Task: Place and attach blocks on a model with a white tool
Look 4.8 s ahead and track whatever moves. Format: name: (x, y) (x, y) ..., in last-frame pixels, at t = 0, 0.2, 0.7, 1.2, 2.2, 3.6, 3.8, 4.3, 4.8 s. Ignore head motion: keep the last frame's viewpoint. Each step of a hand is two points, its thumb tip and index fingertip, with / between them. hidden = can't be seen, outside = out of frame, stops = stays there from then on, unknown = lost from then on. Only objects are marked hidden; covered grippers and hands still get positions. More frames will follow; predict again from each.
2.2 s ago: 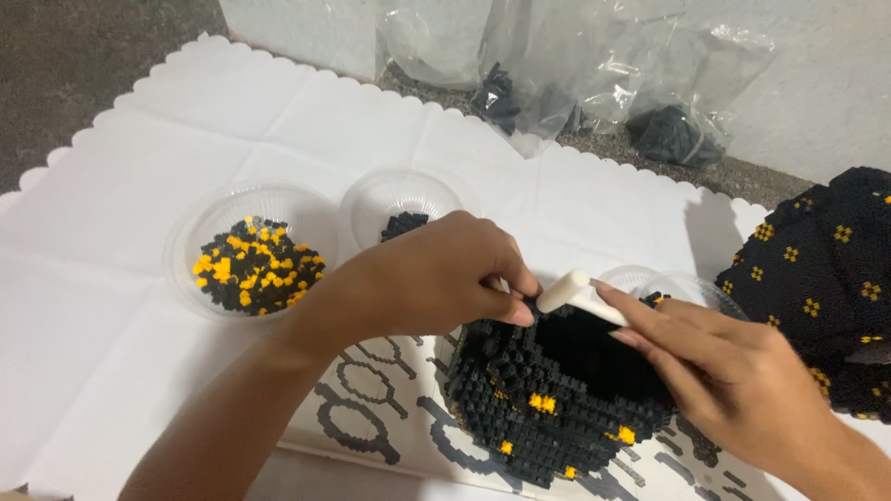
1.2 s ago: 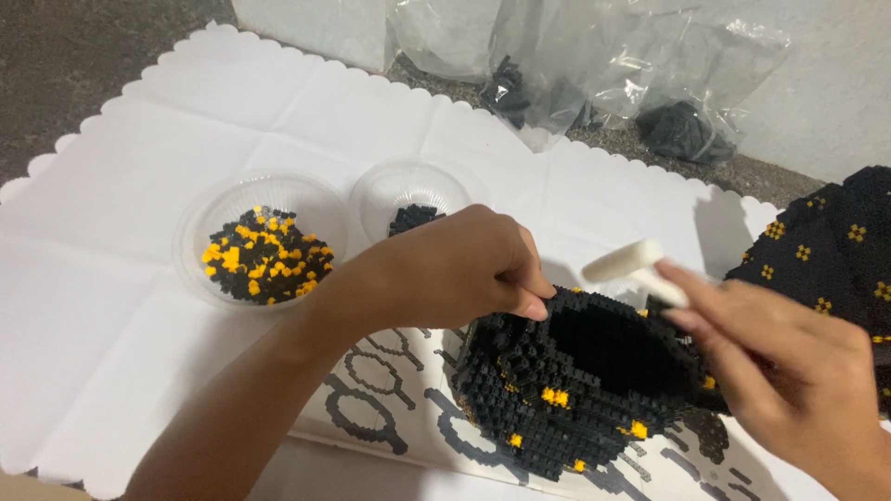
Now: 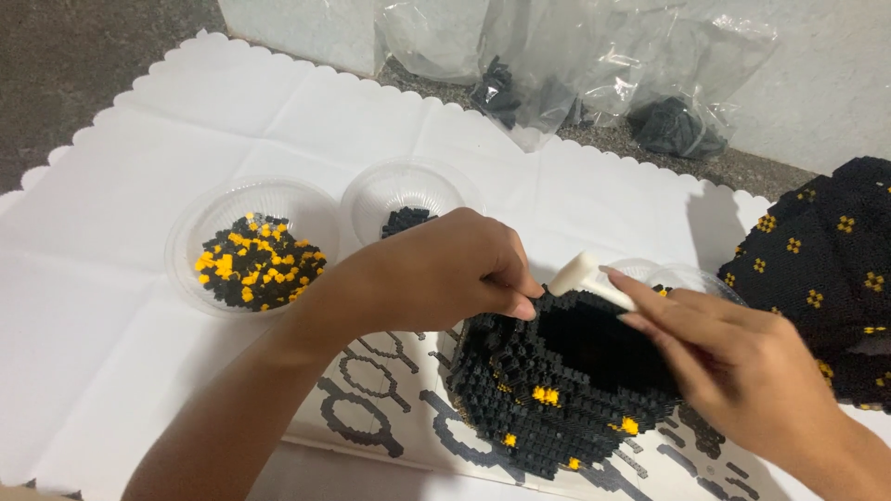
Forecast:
small white mallet: (590, 281) (590, 284) (587, 286) (598, 271) (618, 243) (607, 297) (612, 289) (610, 285) (607, 269)
hollow black and yellow block model: (568, 384) (568, 385) (566, 383) (566, 382) (556, 391) (565, 416) (572, 415) (559, 411) (556, 396)
left hand: (531, 313)/(459, 304) (532, 314)/(461, 304) (530, 312)/(530, 307) (533, 314)/(466, 272) (544, 312)/(556, 300) (483, 272)/(478, 271) (482, 262)/(482, 264) (392, 244)/(399, 236) (409, 234)/(409, 241)
right hand: (640, 335)/(615, 273) (647, 342)/(617, 274) (654, 338)/(621, 277) (654, 322)/(624, 263) (589, 336)/(645, 319) (600, 407)/(683, 369) (603, 400)/(681, 358) (599, 387)/(670, 353) (607, 360)/(667, 341)

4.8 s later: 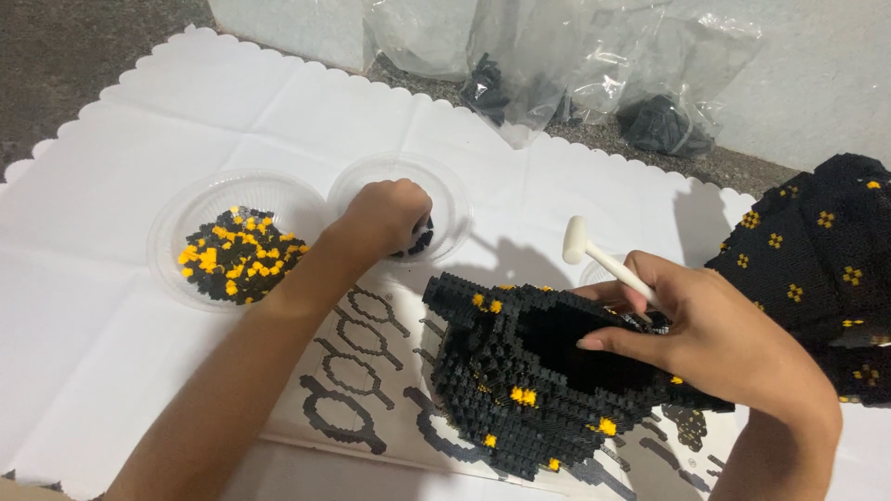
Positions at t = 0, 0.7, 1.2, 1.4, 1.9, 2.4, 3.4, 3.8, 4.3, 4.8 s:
small white mallet: (596, 253) (594, 253) (595, 254) (594, 249) (631, 243) (605, 261) (646, 256) stops
hollow black and yellow block model: (546, 376) (548, 375) (552, 378) (551, 377) (563, 334) (568, 345) (584, 350) stops
tiny black block: hidden hidden (439, 200) (509, 257) (543, 287) (557, 318) hidden hidden hidden hidden
left hand: (405, 225)/(405, 231) (391, 218)/(409, 231) (434, 211)/(451, 203) (500, 271)/(531, 264) (535, 304)/(554, 285) (545, 319)/(555, 314) (557, 355)/(559, 322) (551, 351)/(565, 320) stops
right hand: (595, 341)/(652, 322) (592, 337)/(649, 320) (591, 340)/(656, 320) (587, 338)/(648, 314) (600, 306)/(675, 306) (599, 326)/(662, 323) (584, 329)/(675, 315) (581, 336)/(615, 325) (579, 334)/(589, 315) (578, 333)/(594, 312)

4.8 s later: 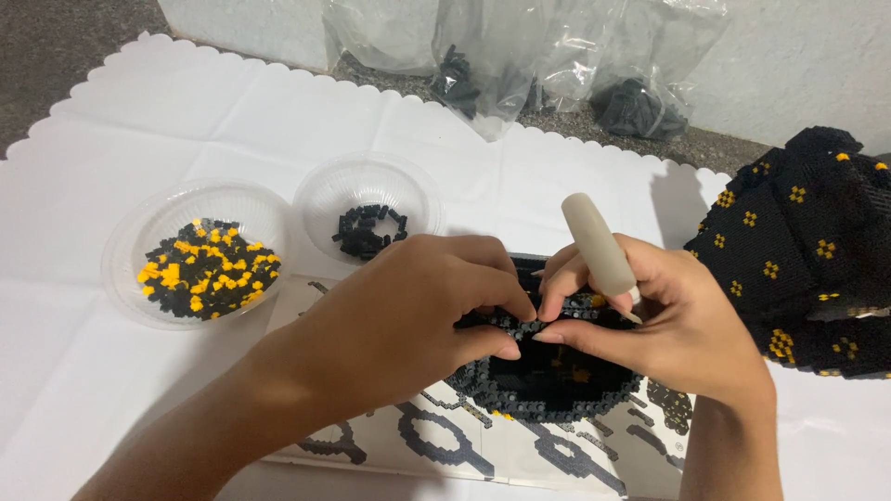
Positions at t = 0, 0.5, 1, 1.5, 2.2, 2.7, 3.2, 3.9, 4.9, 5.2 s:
small white mallet: (606, 255) (602, 255) (601, 255) (602, 256) (591, 267) (590, 268) (587, 260) (585, 257) (582, 193) (547, 179)
hollow black and yellow block model: (544, 348) (545, 346) (546, 347) (545, 346) (541, 340) (541, 339) (527, 342) (528, 340) (531, 316) (523, 297)
left hand: (516, 351)/(530, 322) (514, 347)/(527, 320) (517, 352)/(530, 319) (518, 351)/(528, 322) (467, 337)/(498, 339) (469, 333)/(500, 329) (518, 316)/(516, 321) (510, 301)/(504, 313) (512, 292)/(507, 266) (502, 231)/(513, 214)
right hand: (542, 332)/(556, 311) (540, 332)/(557, 313) (544, 332)/(561, 313) (541, 330)/(559, 310) (542, 324)/(580, 317) (544, 322)/(558, 306) (538, 316)/(558, 299) (537, 315)/(570, 299) (594, 238)/(576, 251) (569, 222)/(550, 221)

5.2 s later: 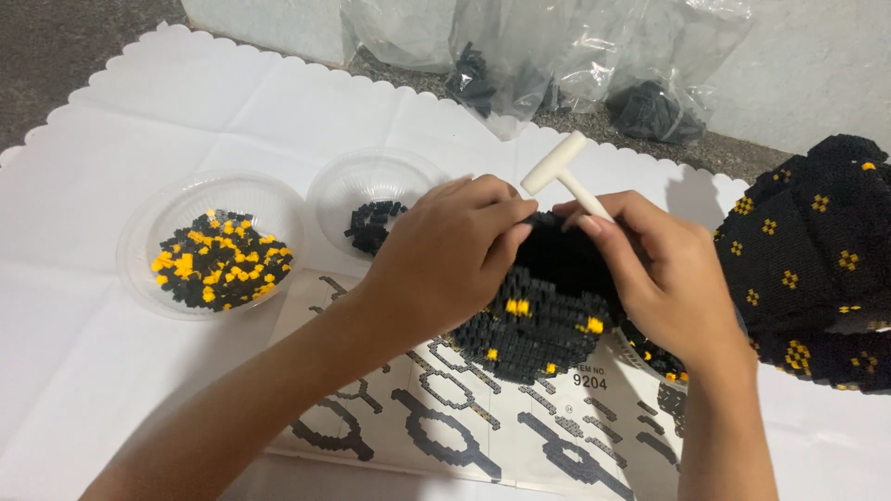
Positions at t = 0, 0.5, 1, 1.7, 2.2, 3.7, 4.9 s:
small white mallet: (568, 178) (576, 177) (599, 156) (569, 192) (566, 199) (615, 160) (630, 176)
left hand: (522, 229)/(532, 212) (545, 289)/(535, 198) (542, 289)/(527, 194) (541, 288)/(526, 192) (540, 291)/(529, 191) (541, 292)/(529, 196) (534, 312)/(528, 205)
right hand: (589, 222)/(569, 221) (605, 214)/(604, 180) (628, 198)/(624, 161) (621, 214)/(612, 177) (603, 243)/(587, 200) (636, 202)/(633, 163) (585, 315)/(649, 247)

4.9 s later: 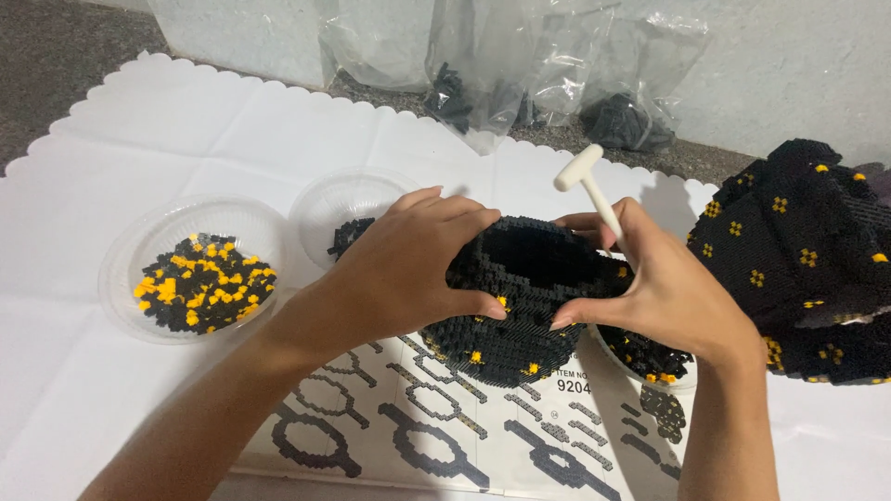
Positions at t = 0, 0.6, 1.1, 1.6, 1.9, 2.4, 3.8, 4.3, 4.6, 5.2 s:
small white mallet: (590, 185) (581, 203) (575, 221) (577, 229) (568, 233) (554, 252) (558, 257) (554, 257) (546, 257) (542, 264)
hollow black and yellow block model: (515, 299) (505, 310) (512, 317) (522, 328) (522, 329) (524, 333) (522, 331) (519, 331) stops
left hand: (506, 318)/(498, 216) (497, 242)/(484, 252) (496, 269)/(471, 273) (499, 304)/(494, 294) (507, 307)/(502, 308) (507, 303)/(516, 305) (419, 199)/(418, 215) (411, 340)/(443, 307) (263, 257)/(292, 237) (253, 274)/(270, 262)
right hand: (555, 318)/(612, 251) (544, 357)/(577, 257) (550, 331)/(618, 285) (564, 324)/(623, 291) (544, 318)/(608, 299) (540, 310)/(600, 302) (540, 323)/(614, 306) (536, 322)/(608, 304) (531, 320)/(606, 304) (533, 322)/(602, 313)

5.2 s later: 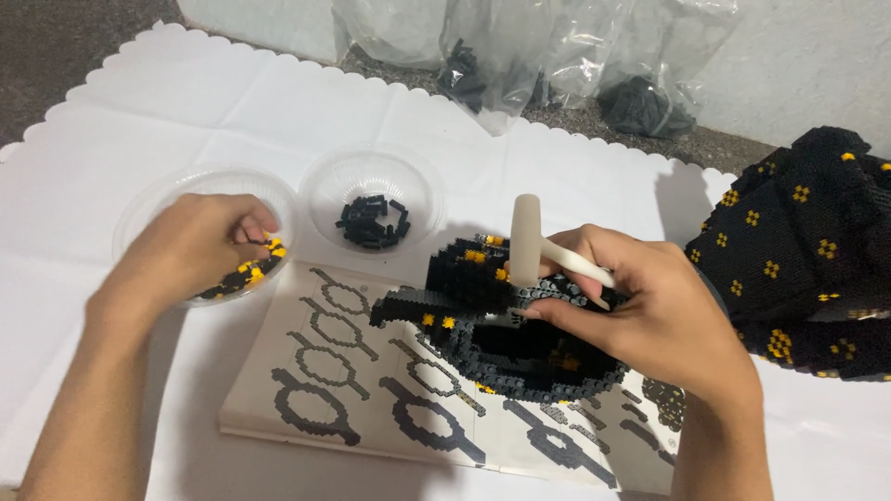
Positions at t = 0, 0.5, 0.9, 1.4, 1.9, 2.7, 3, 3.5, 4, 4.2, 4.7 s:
small white mallet: (544, 249) (542, 244) (542, 233) (526, 242) (534, 235) stops
left hand: (253, 250)/(271, 239) (364, 290)/(388, 287) (480, 301)/(495, 310) (484, 284)/(504, 300) (524, 286)/(533, 302) (537, 283)/(540, 294) (537, 280)/(534, 299) (536, 279)/(536, 293) (536, 277)/(580, 267) (539, 277)/(575, 270) (538, 278)/(584, 267)

